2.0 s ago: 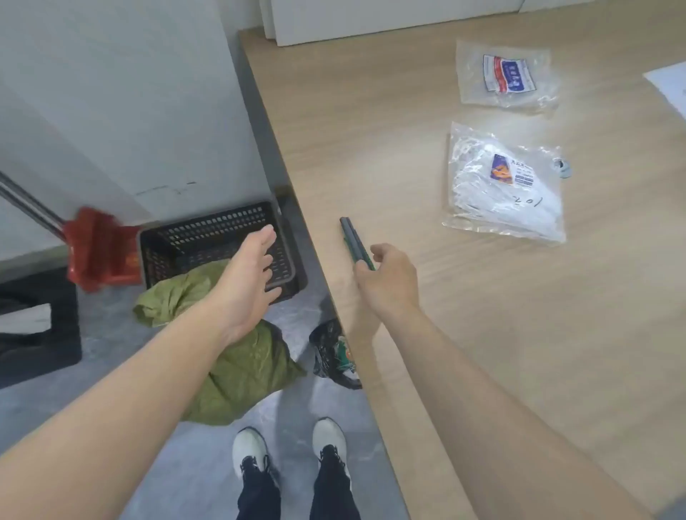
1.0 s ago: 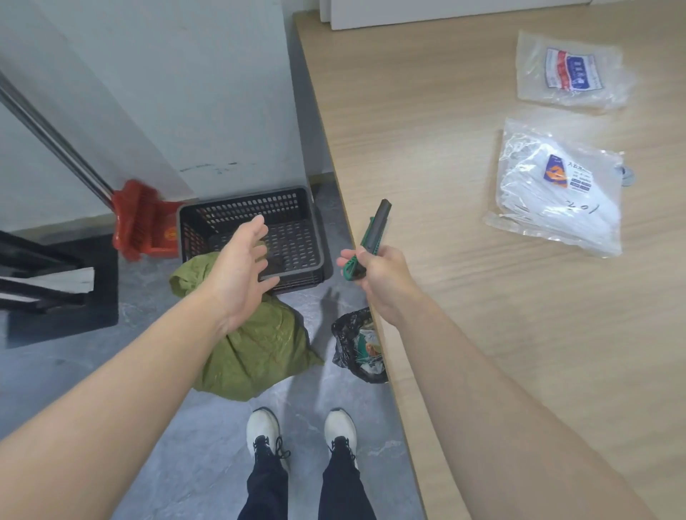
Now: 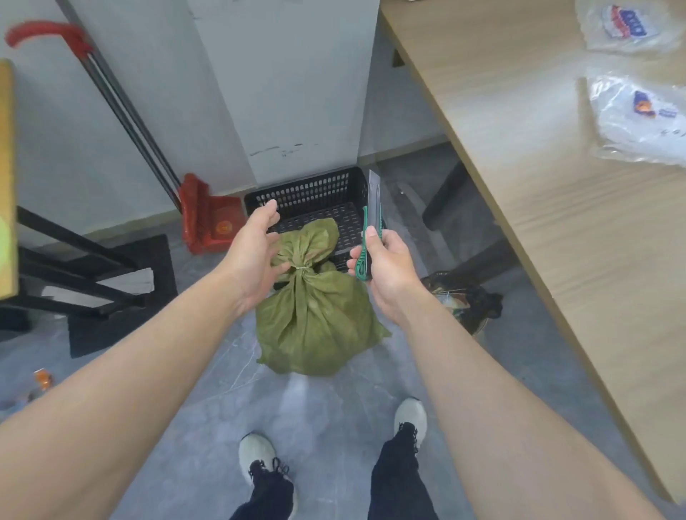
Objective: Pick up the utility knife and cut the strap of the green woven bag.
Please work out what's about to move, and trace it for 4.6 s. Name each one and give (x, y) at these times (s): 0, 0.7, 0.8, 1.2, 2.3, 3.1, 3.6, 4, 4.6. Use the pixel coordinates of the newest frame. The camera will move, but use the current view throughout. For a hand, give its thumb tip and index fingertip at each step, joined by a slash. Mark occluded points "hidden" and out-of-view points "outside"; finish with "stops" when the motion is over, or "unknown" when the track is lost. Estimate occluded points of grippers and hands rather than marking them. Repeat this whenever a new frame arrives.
green and black utility knife: (371, 225) (327, 272) (328, 275) (333, 278) (327, 291) (325, 288) stops
left hand: (277, 203)/(280, 212) (288, 276)/(297, 269) (290, 277)/(296, 272) (314, 275)/(307, 273) (304, 272)/(304, 275) (305, 277)/(307, 270) (301, 276)/(300, 280) (311, 279)/(307, 286) (310, 279)/(310, 289)
right hand: (371, 229)/(362, 238) (326, 278)/(321, 275) (326, 279)/(323, 277) (334, 279)/(327, 281) (327, 299)/(328, 285) (325, 295)/(328, 284) (326, 296)/(330, 285) (326, 292)/(331, 282) (319, 289)/(325, 279)

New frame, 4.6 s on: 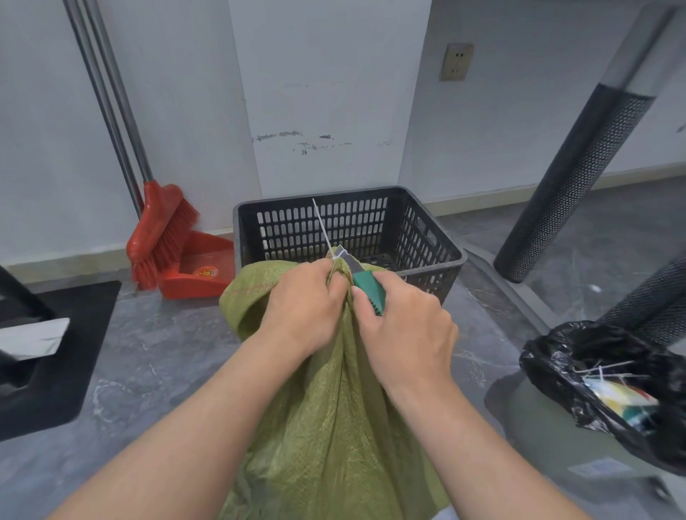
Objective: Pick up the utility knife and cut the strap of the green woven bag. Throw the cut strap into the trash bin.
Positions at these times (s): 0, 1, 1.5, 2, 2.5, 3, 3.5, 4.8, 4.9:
green and black utility knife: (367, 284) (382, 255) (374, 255) (430, 240) (543, 298) (526, 378) (505, 435) hidden hidden
white zip tie strap: (330, 247) (307, 260) (215, 233) (351, 236) (497, 301) (494, 383) (477, 414) (490, 387) (499, 379)
left hand: (337, 269)/(337, 294) (317, 251)/(329, 259) (212, 223)/(235, 234) (339, 213)/(368, 217) (478, 321)/(486, 299) (492, 400)/(498, 412) (486, 434)/(475, 435) (487, 393)/(495, 401) (495, 381)/(502, 392)
right hand: (359, 282)/(372, 269) (385, 253)/(367, 285) (388, 252)/(371, 266) (431, 245)/(423, 241) (547, 311)/(560, 293) (545, 407)/(547, 374) (524, 453)/(530, 435) (506, 422)/(499, 433) (512, 411)/(507, 427)

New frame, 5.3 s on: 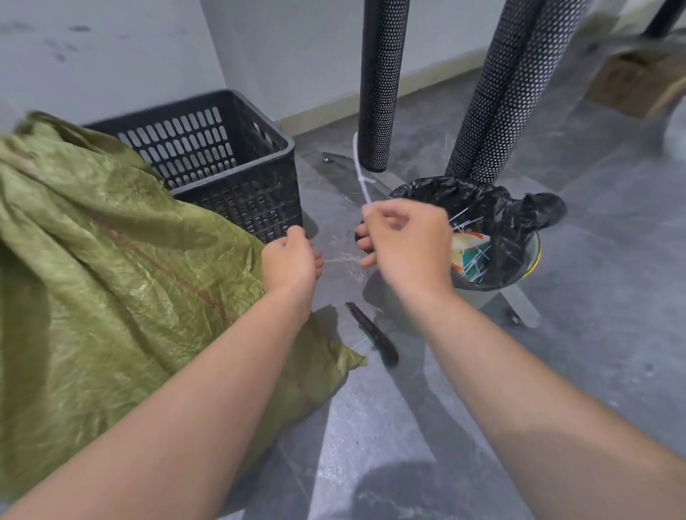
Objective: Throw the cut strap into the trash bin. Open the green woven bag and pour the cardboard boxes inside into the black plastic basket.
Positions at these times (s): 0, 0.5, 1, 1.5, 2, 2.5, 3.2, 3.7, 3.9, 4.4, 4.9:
green woven bag: (123, 295) (123, 295) (123, 295) (123, 295) (149, 357) (121, 337) (1, 140) (81, 163) (76, 178) (73, 169) (60, 127)
left hand: (298, 236)/(308, 240) (295, 230)/(303, 245) (217, 154)/(230, 184) outside (17, 378)/(44, 294) outside/(3, 270) outside outside outside outside outside
right hand: (371, 211)/(361, 215) (454, 208)/(455, 212) (303, 176)/(291, 185) (82, 148)/(86, 156) (137, 354)/(192, 244) (171, 262)/(145, 256) outside outside (92, 17)/(102, 5) (100, 53)/(133, 78) outside

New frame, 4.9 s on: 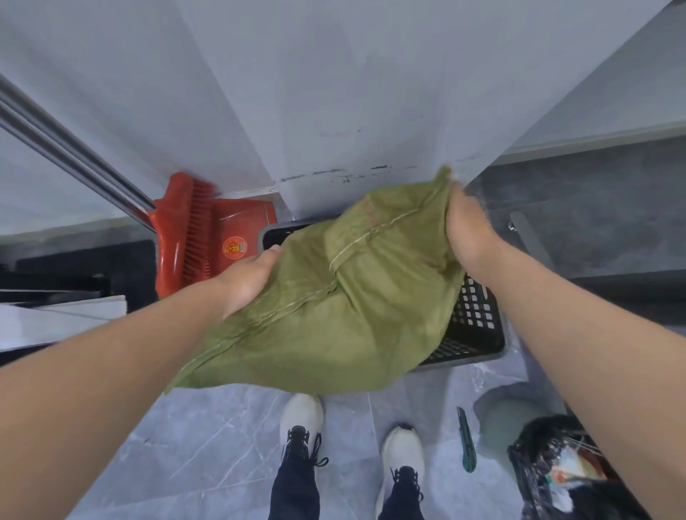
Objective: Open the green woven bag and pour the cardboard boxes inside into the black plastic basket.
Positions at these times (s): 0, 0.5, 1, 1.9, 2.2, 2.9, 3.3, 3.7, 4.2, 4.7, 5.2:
green woven bag: (343, 300) (355, 291) (351, 291) (407, 328) (395, 364) (418, 396) outside hidden hidden hidden hidden
left hand: (280, 238)/(275, 258) (307, 255)/(290, 257) (258, 347)/(245, 304) (261, 384)/(276, 405) (138, 450)/(160, 445) outside unknown
right hand: (438, 173)/(408, 198) (431, 210)/(423, 208) (418, 255)/(429, 234) (643, 293)/(637, 288) outside outside unknown

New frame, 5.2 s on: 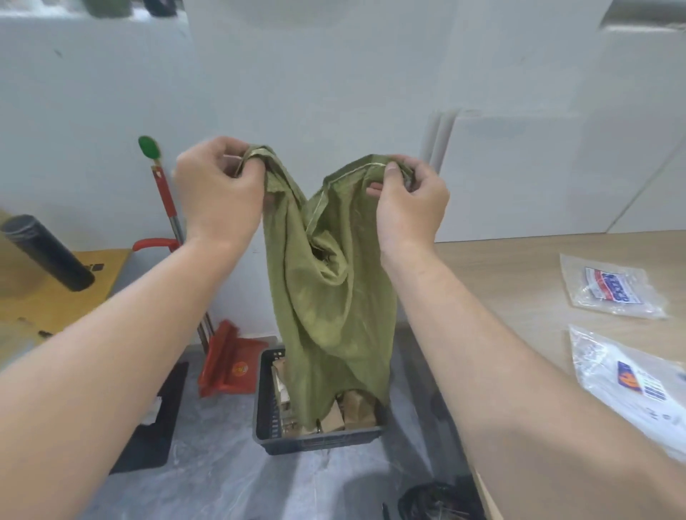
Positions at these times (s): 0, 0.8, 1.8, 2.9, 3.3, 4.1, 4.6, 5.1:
green woven bag: (332, 289) (310, 327) outside outside hidden hidden hidden hidden
left hand: (255, 157)/(262, 157) (145, 188)/(154, 164) (208, 191)/(250, 232) unknown
right hand: (395, 166)/(385, 160) (403, 186)/(416, 165) (385, 233)/(387, 269) unknown

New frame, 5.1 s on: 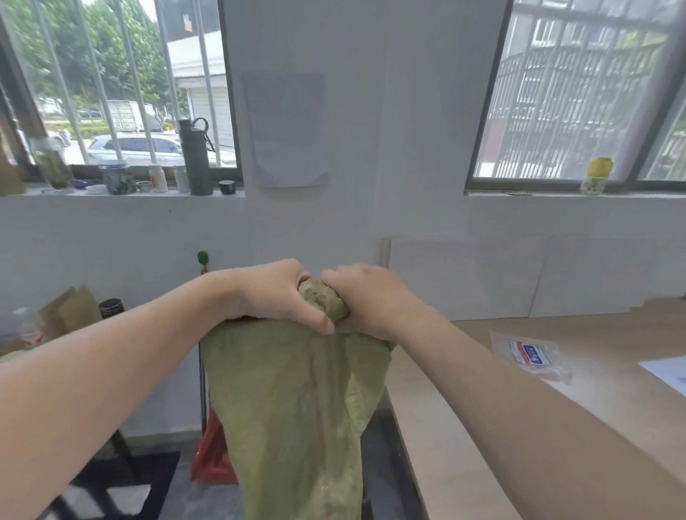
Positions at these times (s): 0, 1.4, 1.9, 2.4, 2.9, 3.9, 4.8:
green woven bag: (300, 397) (313, 407) (318, 413) (322, 403) (352, 421) (313, 396) (316, 409)
left hand: (332, 330)/(307, 320) (327, 329)/(308, 320) (280, 302)/(293, 288) (312, 308)/(302, 318) (339, 337)/(304, 322) (308, 307)/(293, 312) (290, 328)/(281, 307)
right hand: (327, 329)/(330, 292) (331, 326)/(349, 307) (324, 344)/(335, 333) (343, 322)/(349, 287) (362, 309)/(358, 308) (335, 336)/(343, 271) (318, 339)/(324, 331)

